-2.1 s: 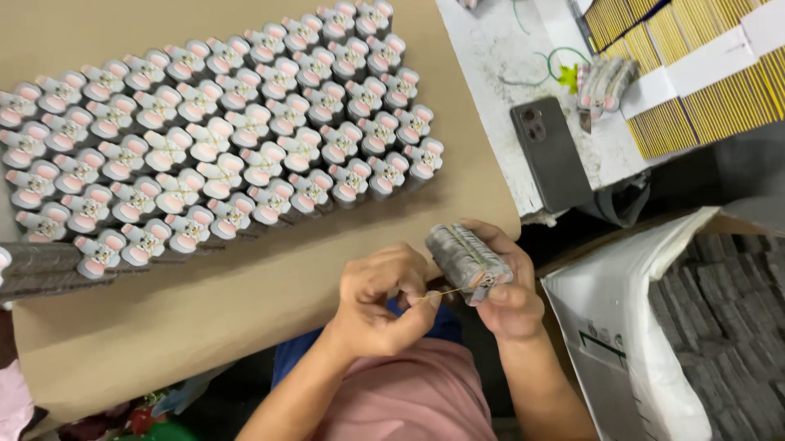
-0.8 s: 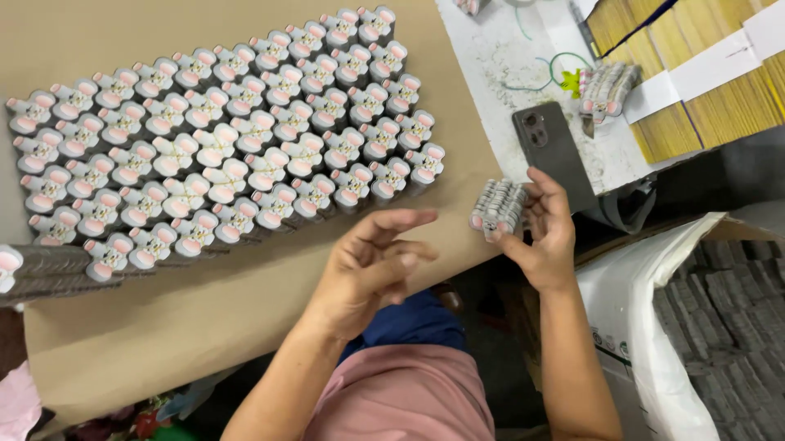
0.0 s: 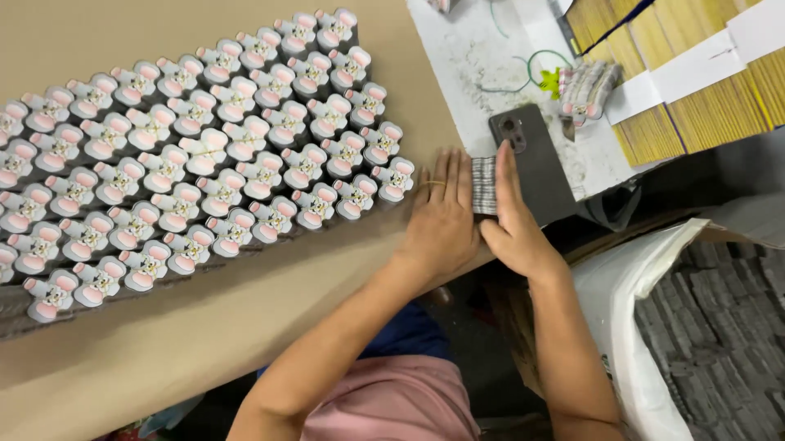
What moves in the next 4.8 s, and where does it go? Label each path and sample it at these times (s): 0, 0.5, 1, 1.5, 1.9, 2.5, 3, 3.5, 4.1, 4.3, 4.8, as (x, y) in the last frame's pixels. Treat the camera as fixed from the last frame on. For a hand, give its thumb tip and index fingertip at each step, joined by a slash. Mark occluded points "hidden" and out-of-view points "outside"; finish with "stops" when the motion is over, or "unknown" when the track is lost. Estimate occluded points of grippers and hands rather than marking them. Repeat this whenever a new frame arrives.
stack of grey mouse cutouts: (483, 185) (505, 212) (482, 201) (481, 195) (480, 195) (479, 197) (479, 197) (480, 198) (493, 223) (481, 222) (474, 201)
left hand: (473, 220)/(459, 158) (488, 250)/(491, 171) (466, 233)/(456, 154) (472, 230)/(470, 165) (455, 232)/(450, 156) (466, 230)/(460, 165) (464, 229)/(460, 164) (466, 230)/(461, 167) (402, 270)/(433, 226) (391, 278)/(394, 254) (391, 297)/(384, 277)
right hand: (488, 224)/(503, 147) (497, 248)/(521, 163) (482, 234)/(492, 164) (482, 232)/(503, 162) (476, 228)/(494, 155) (481, 231)/(508, 160) (482, 230)/(506, 165) (481, 230)/(510, 169) (518, 246)/(500, 198) (508, 229)/(485, 202) (460, 223)/(497, 174)

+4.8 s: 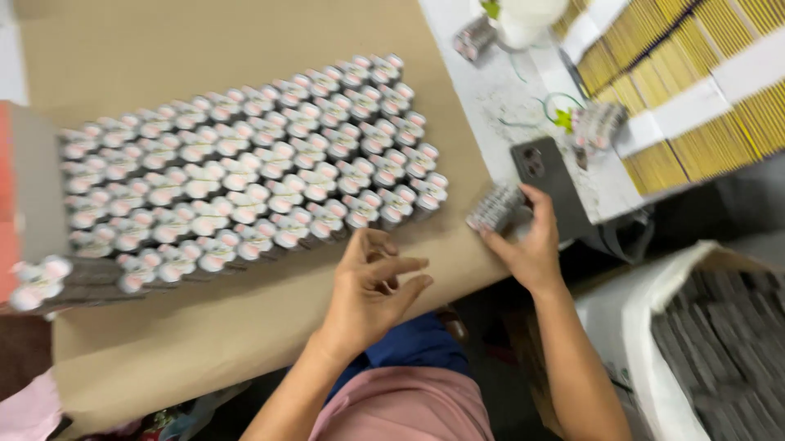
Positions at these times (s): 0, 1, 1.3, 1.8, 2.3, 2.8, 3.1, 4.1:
stack of grey mouse cutouts: (497, 209) (443, 301) (537, 272) (465, 328) (444, 296) (470, 251) (496, 194) (385, 202)
yellow rubber band: hidden (443, 264) (450, 278) (413, 283) (429, 296) (478, 221) (495, 194) hidden
left hand: (426, 279)/(421, 261) (422, 323)/(434, 260) (386, 305)/(364, 307) (385, 268)/(376, 214) (445, 333)/(439, 255) (437, 305)/(422, 222) (486, 267)/(473, 195) (233, 284)/(202, 268)
right hand: (483, 229)/(518, 187) (470, 307)/(439, 249) (584, 274)/(493, 239) (535, 340)/(438, 278) (452, 337)/(465, 231) (473, 289)/(494, 211) (495, 226)/(516, 166) (418, 209)/(397, 179)

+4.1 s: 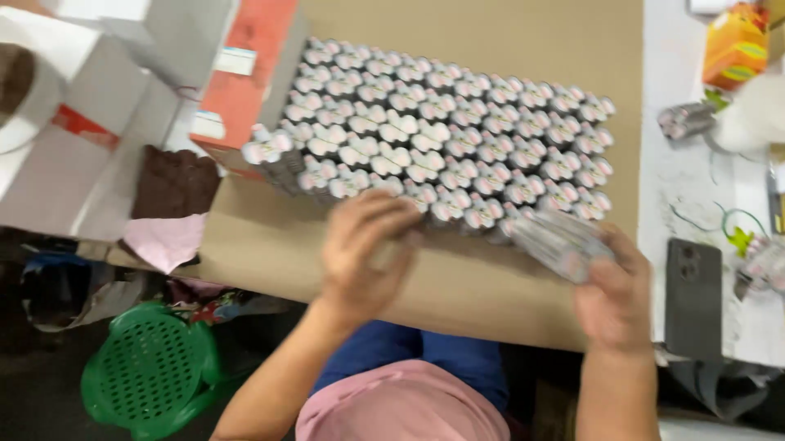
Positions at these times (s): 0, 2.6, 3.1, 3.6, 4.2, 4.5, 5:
stack of grey mouse cutouts: (559, 243) hidden hidden hidden (388, 151) stops
stack of grey mouse cutouts: hidden hidden outside outside (638, 326) (650, 329) (658, 326)
right hand: (598, 268)/(579, 229) outside outside outside (609, 344)/(687, 303) (613, 350)/(690, 315) (644, 349)/(708, 321)

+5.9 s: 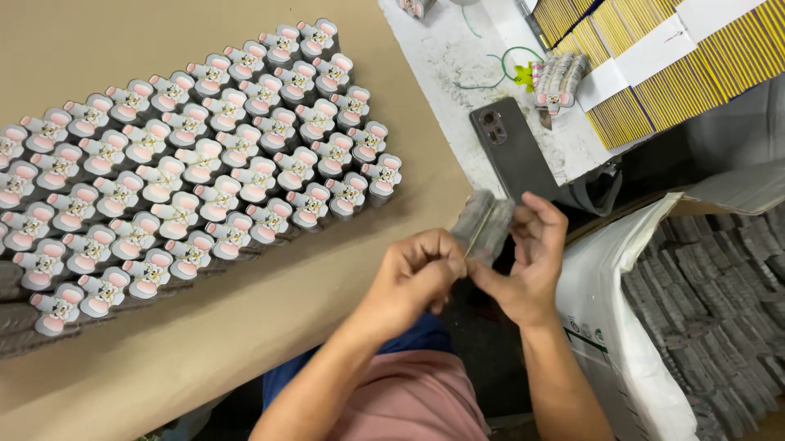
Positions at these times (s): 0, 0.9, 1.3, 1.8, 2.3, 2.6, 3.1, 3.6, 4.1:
stack of grey mouse cutouts: (482, 229) (495, 237) (484, 259) (484, 305) (478, 190) (473, 192) (477, 181) (477, 186) (488, 191)
yellow rubber band: (478, 230) (460, 249) (461, 259) (440, 230) (418, 199) (432, 178) stops
left hand: (453, 255)/(459, 260) (434, 226)/(444, 248) (425, 215)/(434, 233) (474, 316)/(461, 285) (462, 259)/(450, 154) (452, 207)/(456, 153) (452, 227)/(457, 152) (465, 217)/(454, 156) (465, 222)/(454, 148)
right hand: (465, 263)/(526, 201) (492, 264)/(534, 211) (491, 292)/(509, 221) (501, 338)/(486, 250) (476, 234)/(492, 163) (467, 226)/(480, 159) (470, 217)/(488, 133) (475, 219)/(494, 150) (479, 219)/(498, 146)

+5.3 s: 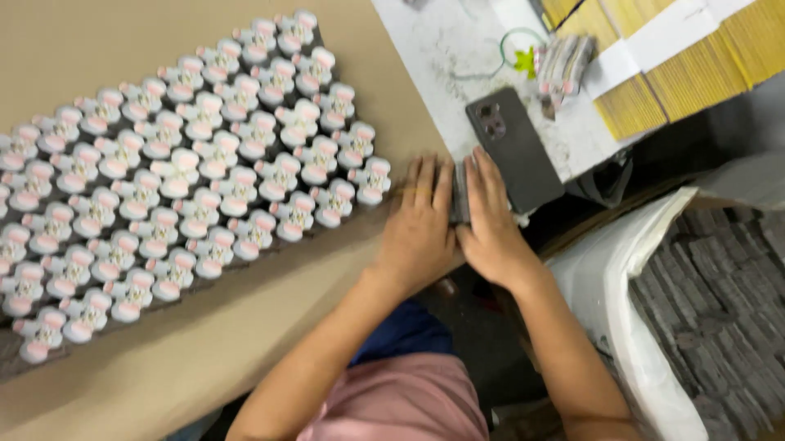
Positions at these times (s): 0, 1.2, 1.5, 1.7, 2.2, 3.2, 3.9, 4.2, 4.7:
stack of grey mouse cutouts: (460, 192) (499, 237) (474, 248) (451, 267) (466, 254) (424, 286) (458, 205) (457, 199) (460, 181)
yellow rubber band: hidden hidden (410, 281) (425, 281) (450, 284) (399, 269) (438, 214) (450, 197) hidden
left hand: (453, 228)/(443, 163) (440, 272)/(446, 220) (422, 284)/(395, 266) (433, 312)/(433, 262) (418, 301)/(390, 271) (441, 325)/(418, 229) (416, 300)/(395, 214) (431, 278)/(405, 210) (447, 215)/(445, 159)
right hand: (466, 227)/(469, 160) (518, 262)/(521, 194) (497, 257)/(489, 211) (467, 275)/(469, 221) (511, 256)/(462, 235) (440, 336)/(462, 224) (451, 253)/(467, 176) (444, 228)/(467, 157) (453, 224)/(470, 155)

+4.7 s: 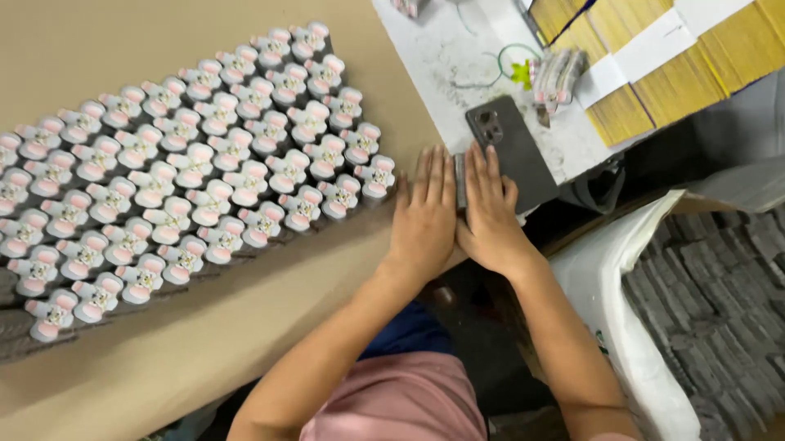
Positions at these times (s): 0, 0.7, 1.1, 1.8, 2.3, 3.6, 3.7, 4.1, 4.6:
stack of grey mouse cutouts: (460, 180) (460, 191) (408, 196) outside outside hidden hidden hidden hidden
stack of grey mouse cutouts: hidden hidden hidden hidden hidden hidden hidden (689, 249) outside
yellow rubber band: hidden hidden (404, 190) outside outside hidden hidden hidden hidden
left hand: (448, 212)/(446, 158) (456, 233)/(439, 177) (368, 314)/(290, 228) (38, 334)/outside (41, 357)/outside unknown
right hand: (453, 222)/(470, 155) (473, 234)/(478, 170) (441, 214)/(423, 170) outside outside (734, 245)/(742, 232) (713, 250)/(729, 239) (668, 260)/(709, 239) outside/(780, 227)

